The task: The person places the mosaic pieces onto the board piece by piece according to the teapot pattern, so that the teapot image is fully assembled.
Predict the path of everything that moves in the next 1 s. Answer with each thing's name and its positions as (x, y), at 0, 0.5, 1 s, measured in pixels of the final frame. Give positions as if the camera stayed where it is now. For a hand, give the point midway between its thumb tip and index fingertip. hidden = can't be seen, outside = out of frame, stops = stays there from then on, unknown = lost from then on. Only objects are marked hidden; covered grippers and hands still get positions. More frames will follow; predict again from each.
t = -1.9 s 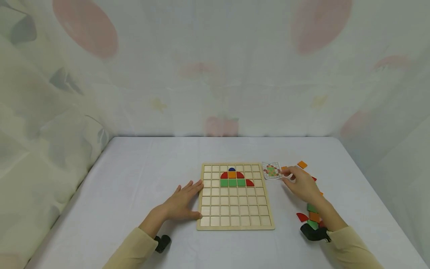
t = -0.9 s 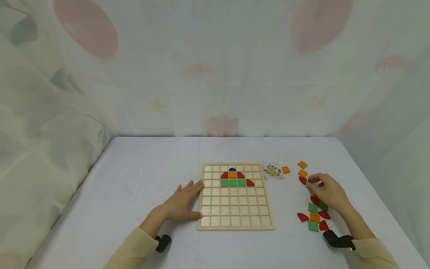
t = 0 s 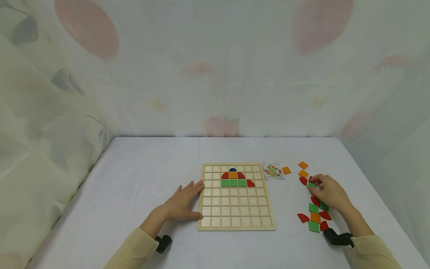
green square tile: (312, 186) (312, 186) (295, 180)
right hand: (308, 188) (306, 188) (290, 182)

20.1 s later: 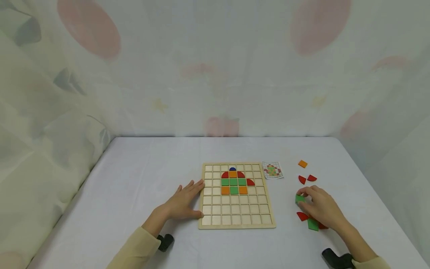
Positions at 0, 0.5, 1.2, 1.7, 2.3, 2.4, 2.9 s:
green square tile: (300, 199) (273, 194) (239, 196) (226, 199) stops
right hand: (295, 201) (267, 196) (233, 199) (219, 201) stops

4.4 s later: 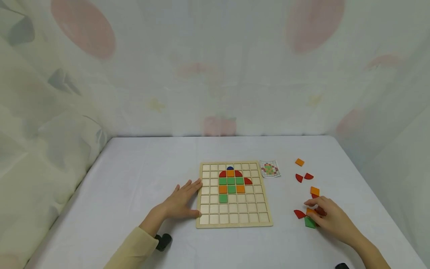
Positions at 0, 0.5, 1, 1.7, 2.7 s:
orange square tile: (310, 212) (311, 213) (311, 211) (310, 209) (276, 195)
right hand: (304, 212) (308, 216) (307, 213) (306, 212) (270, 198)

